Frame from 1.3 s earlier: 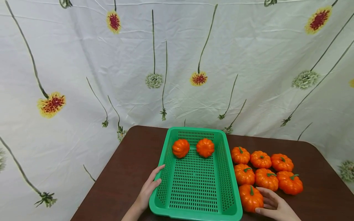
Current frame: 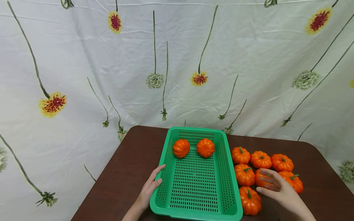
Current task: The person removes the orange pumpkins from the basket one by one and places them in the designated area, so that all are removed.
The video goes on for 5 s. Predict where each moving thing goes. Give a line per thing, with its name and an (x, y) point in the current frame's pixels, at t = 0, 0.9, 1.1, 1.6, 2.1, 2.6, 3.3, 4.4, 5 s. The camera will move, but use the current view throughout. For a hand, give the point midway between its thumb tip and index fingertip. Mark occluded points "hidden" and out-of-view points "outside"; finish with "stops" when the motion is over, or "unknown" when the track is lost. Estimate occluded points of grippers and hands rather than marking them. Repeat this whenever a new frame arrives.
right hand: (251, 176) (230, 139) (223, 134) (210, 129) (201, 131) (198, 135) (196, 142) (193, 142) (206, 142)

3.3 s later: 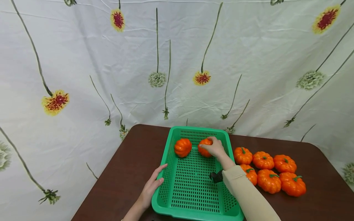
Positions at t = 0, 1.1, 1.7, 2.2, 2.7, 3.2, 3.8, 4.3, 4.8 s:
small orange pumpkin: (206, 147) (201, 148) (212, 145) (237, 151) (259, 164) (277, 187) (278, 200) (276, 204) (275, 205)
right hand: (198, 141) (195, 141) (208, 142) (233, 152) (255, 164) (272, 188) (273, 203) (272, 206) (277, 192)

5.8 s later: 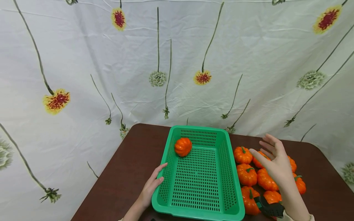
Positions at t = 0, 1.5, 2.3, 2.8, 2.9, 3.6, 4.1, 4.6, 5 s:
small orange pumpkin: (183, 147) (183, 147) (183, 147) (183, 147) (183, 147) (183, 151) (185, 153) (198, 145) (217, 146)
right hand: (252, 141) (187, 134) (183, 138) (179, 141) (179, 141) (179, 146) (181, 148) (195, 140) (213, 142)

